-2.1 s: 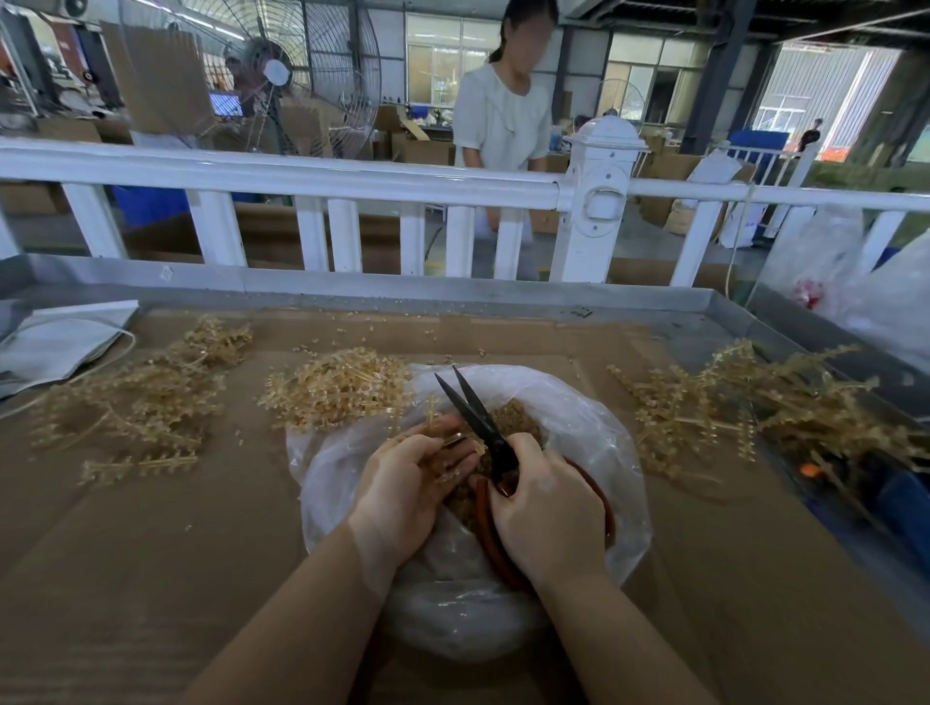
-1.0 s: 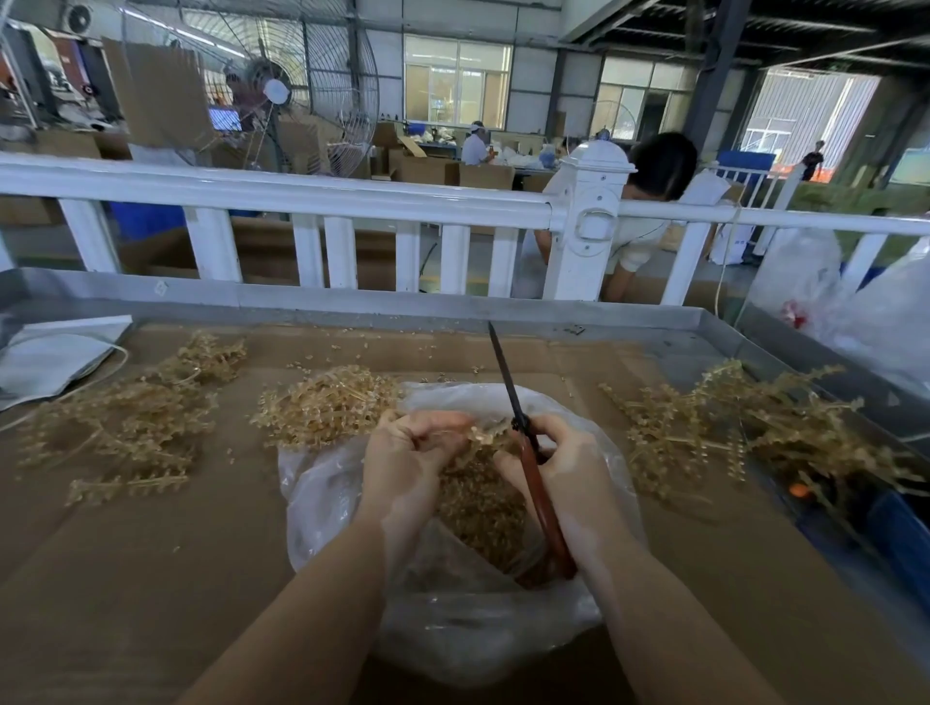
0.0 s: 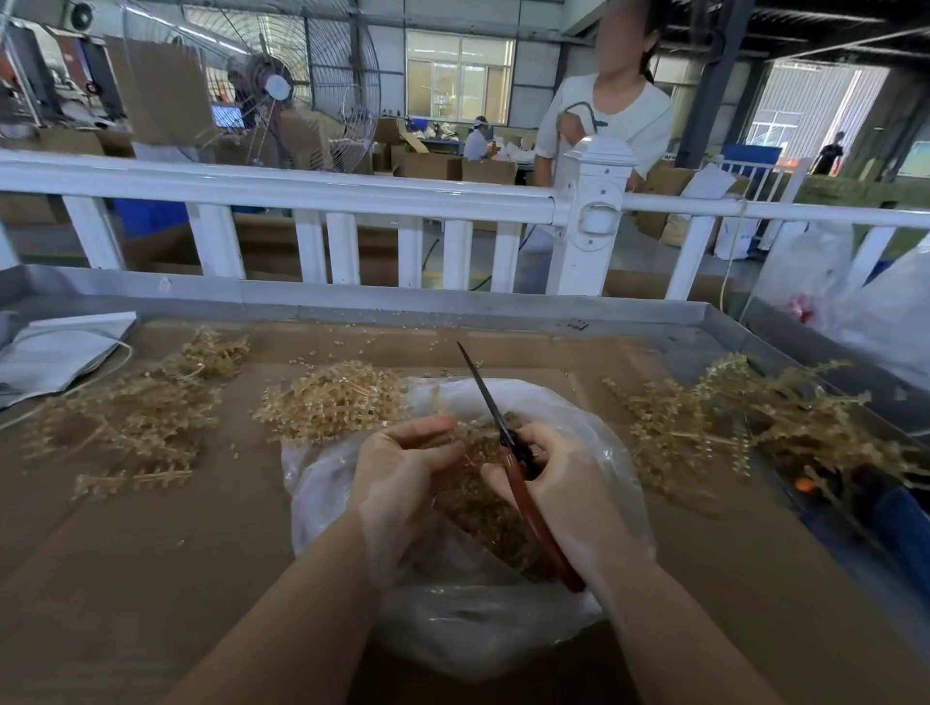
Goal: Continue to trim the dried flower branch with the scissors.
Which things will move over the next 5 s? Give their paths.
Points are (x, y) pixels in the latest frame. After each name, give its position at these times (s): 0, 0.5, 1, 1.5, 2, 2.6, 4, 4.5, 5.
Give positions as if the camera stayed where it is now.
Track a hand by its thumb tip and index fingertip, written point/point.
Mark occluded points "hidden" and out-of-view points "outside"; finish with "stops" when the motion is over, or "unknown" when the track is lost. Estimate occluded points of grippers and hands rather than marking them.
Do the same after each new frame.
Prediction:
red-handled scissors: (516, 454) (507, 474) (492, 475) (496, 476) (502, 481) (506, 481) (505, 484) (503, 489) (517, 473)
dried flower branch: (468, 433) (435, 388) (434, 387) (439, 397) (443, 400) (444, 404) (450, 426) stops
left hand: (464, 454)/(461, 427) (419, 413)/(405, 374) (423, 425)/(416, 378) (432, 435)/(424, 387) (434, 424)/(424, 385) (425, 416)/(410, 395) (441, 444)/(424, 419) (442, 451)/(425, 427) (442, 463)/(433, 409)
right hand: (476, 459)/(491, 445) (460, 475)/(495, 486) (445, 484)/(484, 481) (448, 485)/(486, 480) (454, 490)/(488, 483) (463, 494)/(496, 483) (460, 498)/(496, 490) (458, 496)/(492, 491) (474, 476)/(513, 492)

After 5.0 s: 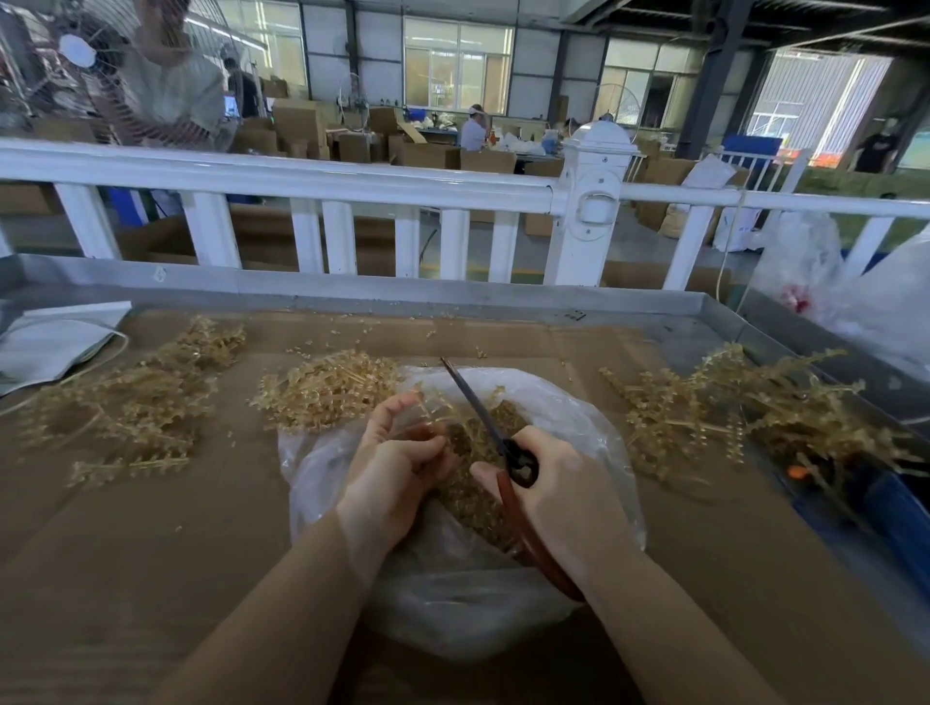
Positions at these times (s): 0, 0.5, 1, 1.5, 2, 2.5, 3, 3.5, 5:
red-handled scissors: (513, 459) (501, 470) (508, 465) (498, 467) (501, 477) (504, 479) (503, 480) (501, 481) (502, 471)
dried flower branch: (448, 414) (453, 420) (450, 425) (455, 420) (458, 426) (461, 426) (461, 430) (458, 431) (449, 438)
left hand: (439, 450)/(430, 396) (446, 436)/(446, 416) (424, 412)/(428, 408) (427, 413)/(432, 415) (429, 416)/(430, 414) (437, 421)/(445, 405) (441, 435)/(438, 417) (432, 422)/(432, 415) (428, 423)/(432, 416)
right hand: (471, 462)/(509, 478) (461, 478)/(491, 474) (465, 472)/(504, 481) (453, 482)/(489, 471) (455, 491)/(490, 480) (458, 490)/(492, 481) (459, 492)/(497, 484) (455, 499)/(492, 485) (461, 479)/(493, 473)

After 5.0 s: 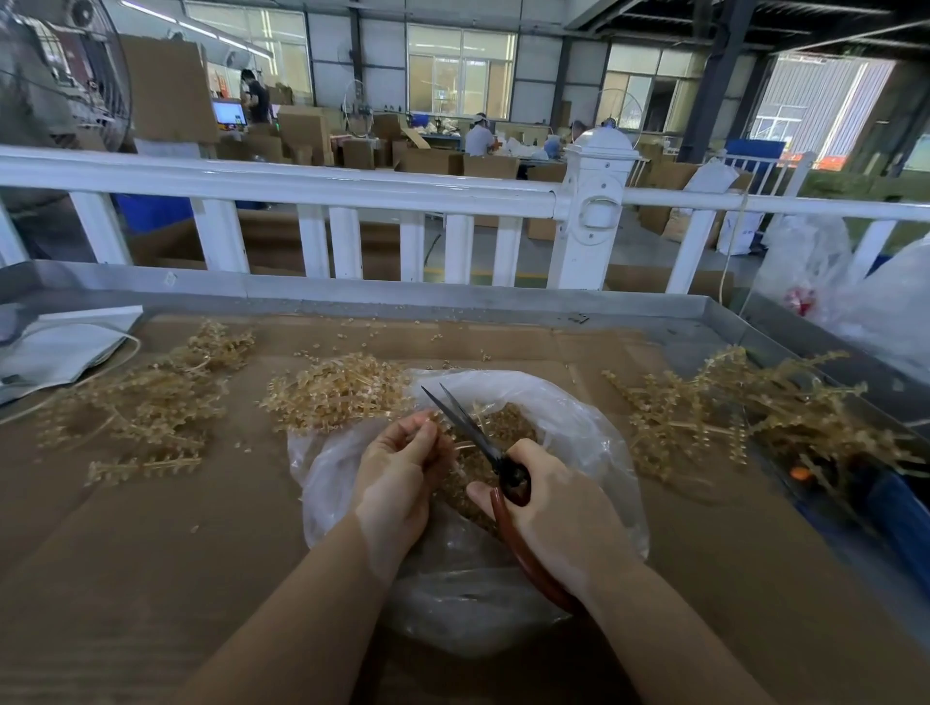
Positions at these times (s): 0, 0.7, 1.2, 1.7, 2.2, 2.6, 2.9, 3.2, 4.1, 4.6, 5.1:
dried flower branch: (453, 439) (455, 438) (459, 433) stops
left hand: (433, 424)/(437, 417) (434, 427)/(434, 427) (447, 439)/(442, 412) (434, 427)/(426, 395) (442, 440)/(434, 399) (439, 435)/(431, 396) (445, 440)/(433, 402) (449, 444)/(436, 408) (444, 439)/(433, 408) (447, 447)/(436, 412) (445, 435)/(434, 411)

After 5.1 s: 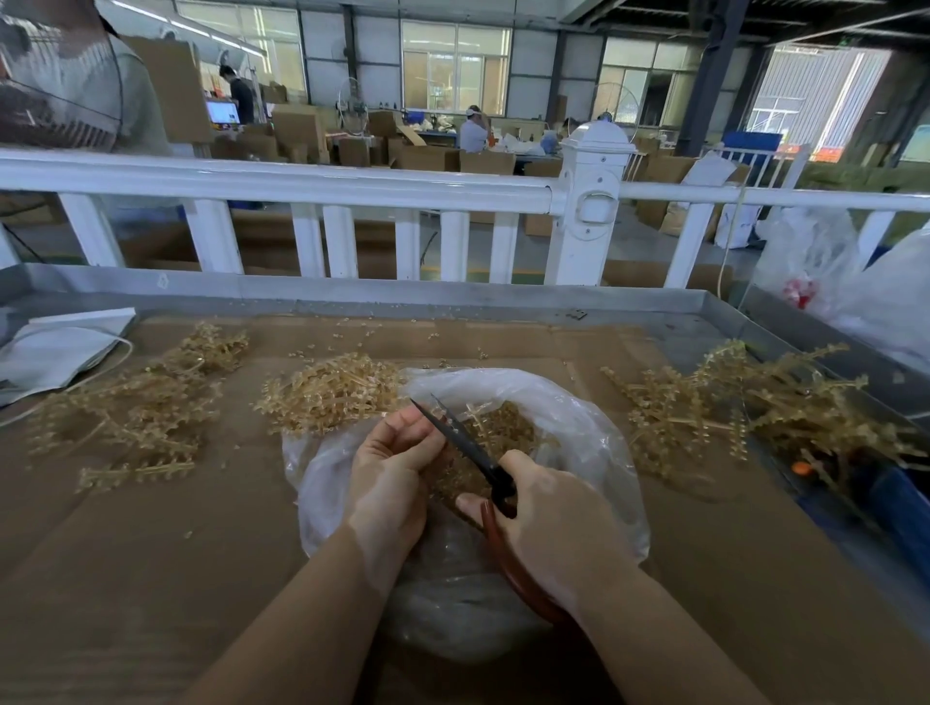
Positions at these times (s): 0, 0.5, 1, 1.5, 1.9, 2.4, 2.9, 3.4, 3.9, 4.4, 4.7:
red-handled scissors: (498, 480) (494, 475) (495, 474) (495, 473) (499, 478) (497, 477) (490, 475) (492, 468) (493, 465) (505, 450) (503, 441)
dried flower branch: (462, 429) (461, 429) (462, 427) (460, 428) (461, 428) (460, 429) (454, 435) (464, 428) (467, 433) (439, 422) (419, 404)
left hand: (443, 436)/(432, 412) (443, 437)/(421, 417) (440, 436)/(420, 407) (441, 436)/(422, 406) (444, 437)/(427, 406) (438, 431)/(436, 420) (435, 432)/(440, 418) (446, 433)/(453, 421) (454, 434)/(456, 428) (413, 398)/(410, 398) (375, 382)/(380, 384)
right hand: (452, 490)/(493, 488) (451, 484)/(489, 484) (454, 493)/(491, 481) (449, 491)/(489, 486) (455, 485)/(489, 481) (453, 494)/(492, 489) (448, 491)/(484, 481) (449, 476)/(486, 477) (452, 465)/(488, 474) (485, 458)/(495, 439) (476, 454)/(486, 416)

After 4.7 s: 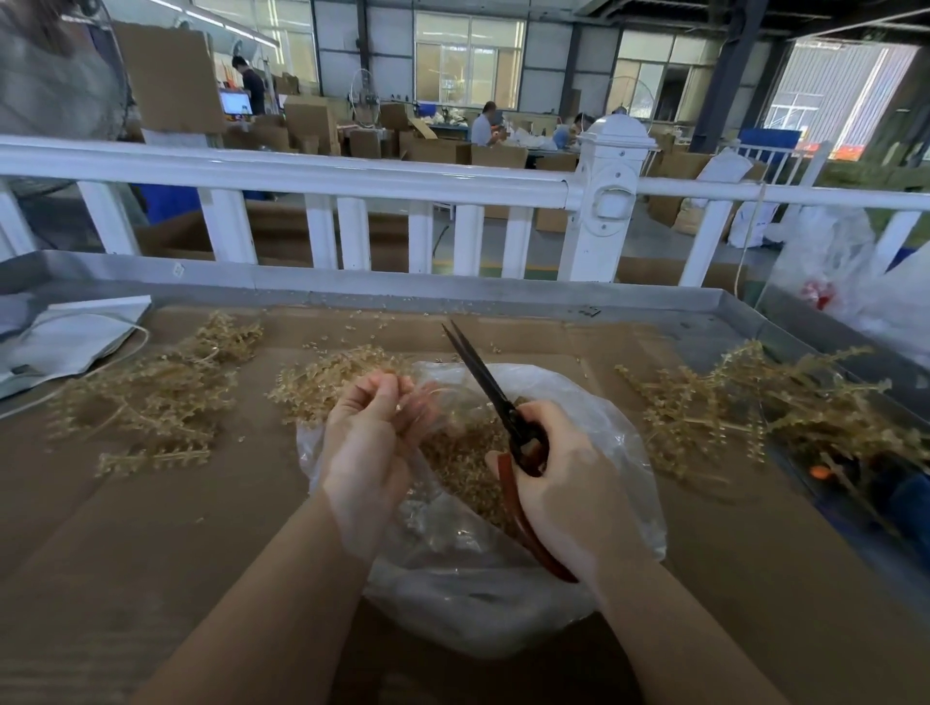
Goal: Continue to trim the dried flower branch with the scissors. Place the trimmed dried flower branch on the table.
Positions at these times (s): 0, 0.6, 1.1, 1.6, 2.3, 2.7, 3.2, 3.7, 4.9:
red-handled scissors: (523, 436) (532, 456) (527, 465) (527, 465) (527, 465) (530, 462) (533, 465) (539, 457) (520, 465)
dried flower branch: (439, 397) (416, 400) (446, 410) (664, 353) (676, 421) stops
dried flower branch: hidden hidden hidden hidden hidden (366, 374) (408, 323) (433, 388) (419, 386)
left hand: (392, 375)/(397, 376) (362, 371)/(370, 370) (412, 371)/(421, 372) (502, 425)/(510, 411) (379, 364)/(378, 343) (369, 380)/(357, 373) (414, 334)/(398, 332) (465, 408)/(434, 419) (449, 410)/(428, 411)
right hand: (493, 449)/(503, 411) (515, 457)/(532, 421) (465, 418)/(467, 380) (650, 371)/(651, 368) (617, 422)/(597, 401) (513, 449)/(528, 431) (520, 479)/(533, 434) (517, 469)/(538, 413) (473, 482)/(507, 461)

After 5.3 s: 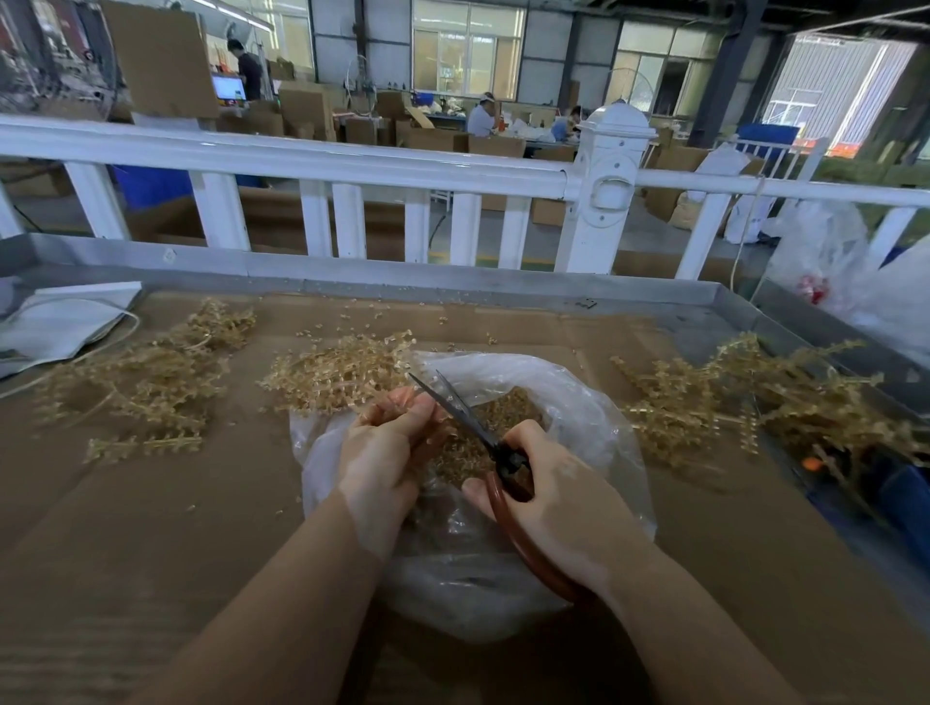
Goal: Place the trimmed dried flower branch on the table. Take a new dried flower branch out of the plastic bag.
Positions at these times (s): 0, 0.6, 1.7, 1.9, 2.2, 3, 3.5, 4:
dried flower branch: (404, 372) (404, 373) (409, 376) (410, 379) (411, 382) (405, 391) (407, 399) (410, 404)
left hand: (433, 402)/(414, 391) (439, 402)/(424, 397) (443, 408)/(431, 398) (444, 413)/(438, 402) (448, 415)/(443, 406) (439, 396)/(436, 397) (449, 405)/(447, 402) (450, 412)/(449, 401)

